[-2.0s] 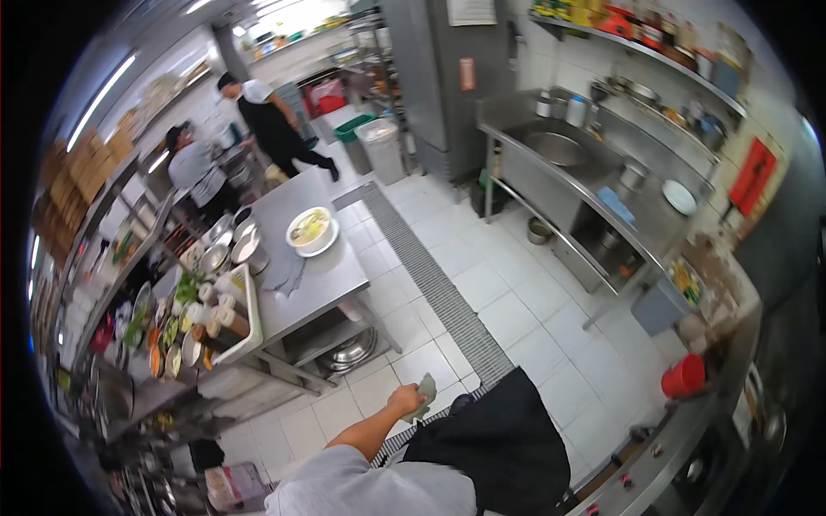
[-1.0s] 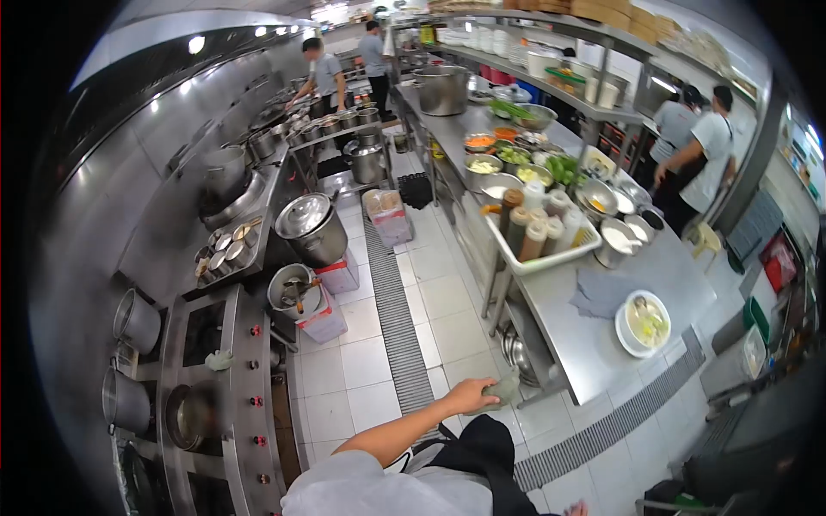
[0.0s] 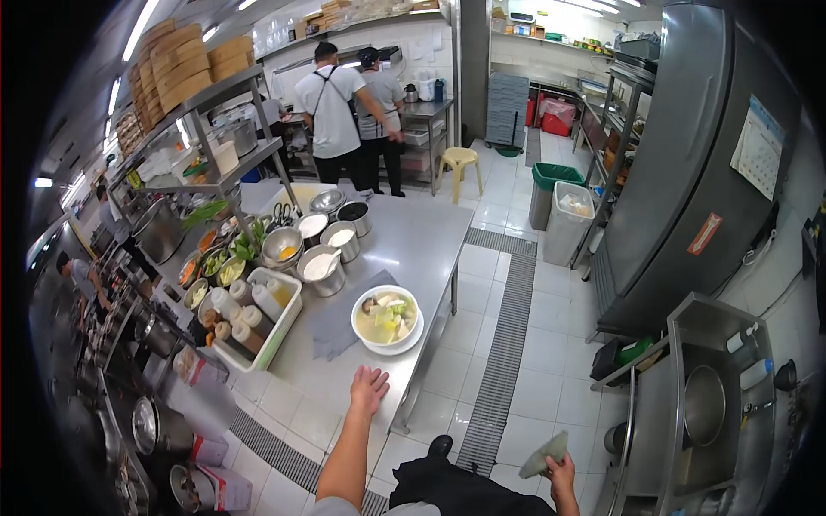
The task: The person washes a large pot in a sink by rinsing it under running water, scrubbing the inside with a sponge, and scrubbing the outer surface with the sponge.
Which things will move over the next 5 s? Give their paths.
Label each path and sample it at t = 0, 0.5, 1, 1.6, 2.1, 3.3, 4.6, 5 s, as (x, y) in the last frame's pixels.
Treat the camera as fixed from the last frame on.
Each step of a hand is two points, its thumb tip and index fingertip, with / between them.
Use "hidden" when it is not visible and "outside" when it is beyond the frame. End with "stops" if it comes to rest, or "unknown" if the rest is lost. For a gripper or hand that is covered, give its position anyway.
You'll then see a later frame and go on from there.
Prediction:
gray-green cloth: (545, 455) (540, 456) (530, 443) (535, 471) (529, 495) outside hidden hidden
white soup bowl with underplate: (386, 319) (387, 316) (397, 292) (416, 246) (421, 231) hidden (444, 233) (444, 233)
left hand: (367, 367)/(365, 366) (374, 349)/(375, 344) (388, 328)/(386, 324) (410, 279)/(406, 277) (413, 255)/(417, 256) (526, 466)/(528, 466) unknown
right hand: (546, 458)/(552, 449) (540, 459)/(548, 454) (530, 446)/(538, 442) (532, 474)/(542, 471) (526, 497)/(537, 497) outside outside outside

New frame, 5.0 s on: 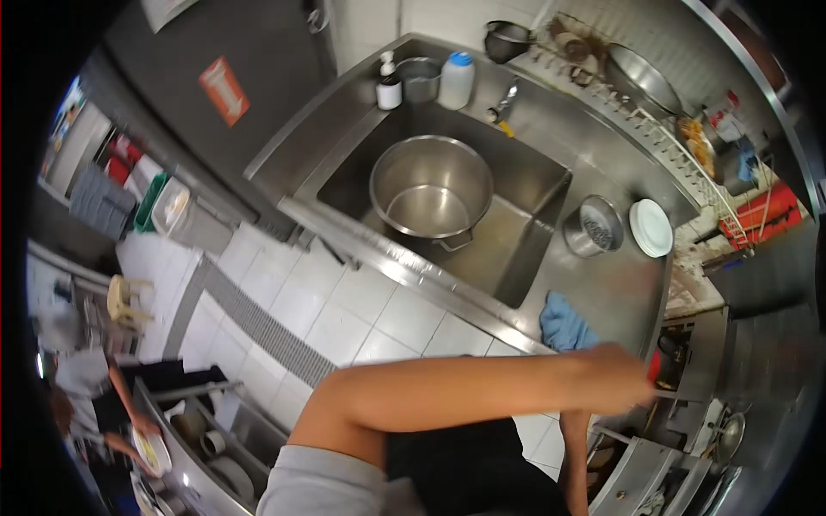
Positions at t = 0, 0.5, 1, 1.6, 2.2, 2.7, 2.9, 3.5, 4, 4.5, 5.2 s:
large steel pot: (431, 190) (431, 190) (431, 190) (451, 191) (481, 205) (481, 205) (481, 205) (481, 205) (481, 205) (480, 193) (446, 181)
blue-gray scouring sponge: (598, 224) (594, 217) (602, 231) (604, 234) (571, 172) (483, 154) (531, 188) (592, 199) stops
yellow faucet lever: (505, 129) (505, 129) (505, 129) (505, 129) (505, 129) (505, 129) (505, 129) (510, 133) (507, 105) stops
left hand: (627, 402)/(634, 391) (359, 278)/(360, 268) (370, 178)/(359, 167) (395, 186)/(390, 184) (356, 188)/(354, 176) (345, 186)/(350, 180) (348, 186)/(352, 180) (510, 123)/(506, 125) (420, 166)/(416, 171) (450, 148)/(449, 157) (483, 171)/(484, 173)
right hand: (564, 380)/(575, 365) (594, 229)/(602, 212) (588, 241)/(596, 227) (594, 243)/(599, 233) (571, 183)/(571, 161) (488, 164)/(486, 151) (534, 192)/(537, 180) (589, 209)/(596, 194) (489, 127)/(487, 127) stops

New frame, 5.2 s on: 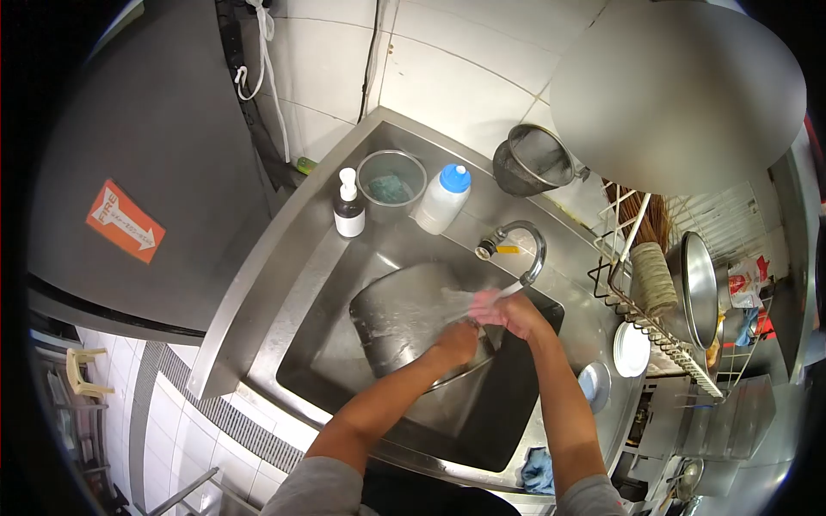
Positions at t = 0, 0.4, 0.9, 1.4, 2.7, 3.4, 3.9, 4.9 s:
large steel pot: (419, 322) (417, 336) (430, 360) (437, 355) (435, 328) (426, 343) (425, 342) (455, 353)
left hand: (470, 338)/(470, 335) (470, 397)/(468, 391) (381, 375)/(374, 371) (388, 350)/(384, 354) (473, 381)/(471, 370) (373, 359)/(360, 331) (369, 356)/(355, 325) (407, 364)/(390, 340)
right hand: (492, 304)/(481, 293) (481, 310)/(467, 302) (483, 305)/(470, 302) (489, 307)/(476, 300) (499, 286)/(490, 280) (486, 291)/(467, 288) (487, 283)/(482, 292) (483, 290)/(467, 293)

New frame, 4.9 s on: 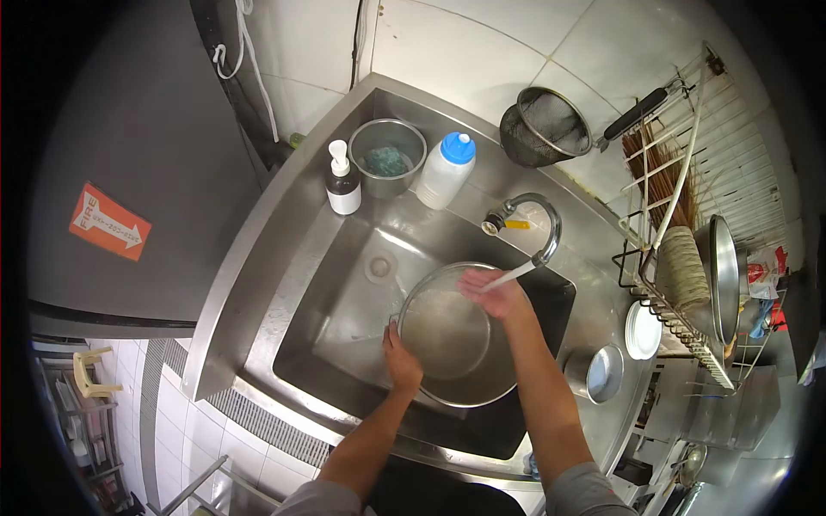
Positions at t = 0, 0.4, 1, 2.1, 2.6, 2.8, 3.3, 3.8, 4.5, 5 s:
large steel pot: (461, 335) (467, 333) (466, 341) (472, 336) (473, 335) (471, 335) (475, 322) (473, 325) (438, 324) (461, 330)
left hand: (410, 349)/(392, 324) (410, 312)/(412, 287) (414, 360)/(401, 334) (412, 331)/(406, 316) (424, 320)/(409, 302) (408, 339)/(400, 342) (408, 302)/(405, 305) (444, 294)/(431, 286) (496, 365)/(496, 341) (435, 370)/(419, 354)
right hand: (490, 269)/(474, 272) (480, 274)/(461, 278) (467, 282)/(450, 287) (477, 277)/(461, 280) (477, 277)/(458, 283) (481, 276)/(463, 281) (492, 269)/(470, 274) (485, 287)/(476, 288) (474, 373)/(470, 368) (503, 385)/(499, 382)

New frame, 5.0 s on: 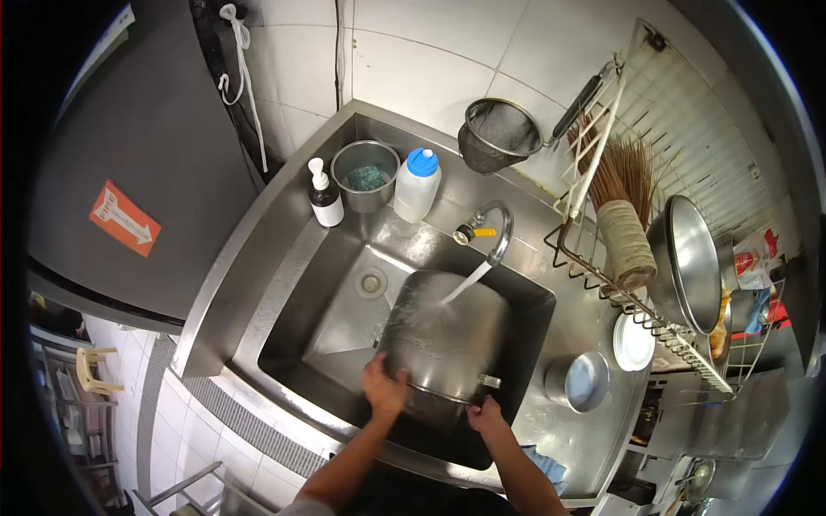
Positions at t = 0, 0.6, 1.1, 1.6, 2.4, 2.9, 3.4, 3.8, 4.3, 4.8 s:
large steel pot: (441, 341) (446, 343) (441, 370) (440, 382) (441, 374) (423, 334) (390, 337) (388, 340) (411, 340) (412, 355)
left hand: (406, 372)/(391, 356) (398, 356)/(393, 346) (375, 383)/(372, 373) (457, 315)/(457, 309) (467, 314)/(465, 311) (398, 357)/(388, 344) (330, 370)/(323, 367) (323, 314)/(313, 306) (369, 302)/(357, 306) (365, 341)/(354, 351)
right hand: (484, 396)/(479, 393) (445, 381)/(436, 381) (459, 289)/(449, 293) (461, 293)/(454, 291) (475, 283)/(467, 281) (457, 290)/(446, 283) (441, 294)/(434, 284) (441, 293)/(437, 288) (480, 266)/(494, 239) (457, 330)/(462, 325)

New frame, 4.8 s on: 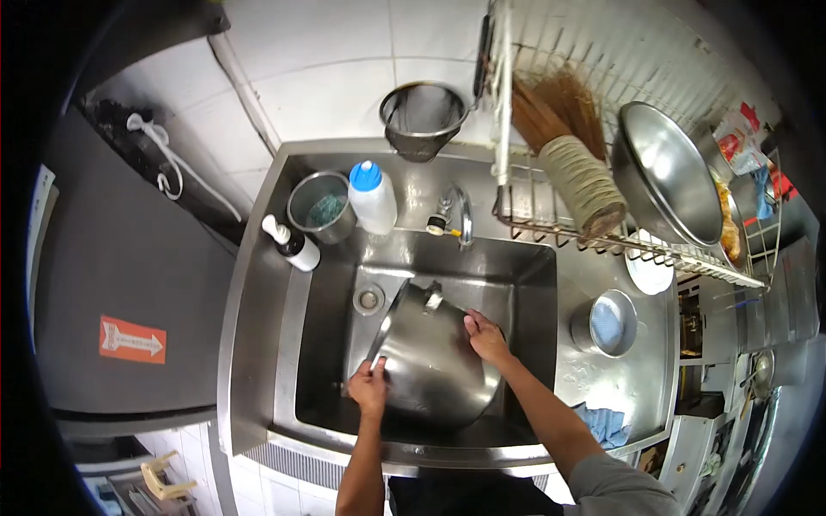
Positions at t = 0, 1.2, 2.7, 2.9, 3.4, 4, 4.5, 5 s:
large steel pot: (432, 356) (448, 359) (431, 355) (434, 357) (440, 358) (433, 357) (450, 357) (449, 357)
blue-gray scouring sponge: (605, 321) (604, 323) (426, 416) (502, 341) (504, 362) (493, 362) (456, 409) (451, 413)
left hand: (383, 360)/(377, 373) (410, 394)/(399, 378) (369, 360)/(359, 353) (371, 360)/(363, 352) (376, 350)/(369, 342) (384, 343)/(368, 321) (385, 362)/(381, 348) (385, 352)/(380, 341)
right hand: (467, 317)/(472, 309) (601, 339)/(612, 318) (432, 414)/(438, 401) (489, 360)/(488, 349) (484, 376)/(479, 359) (484, 383)/(476, 365) (448, 403)/(438, 392) (441, 402)/(445, 396)

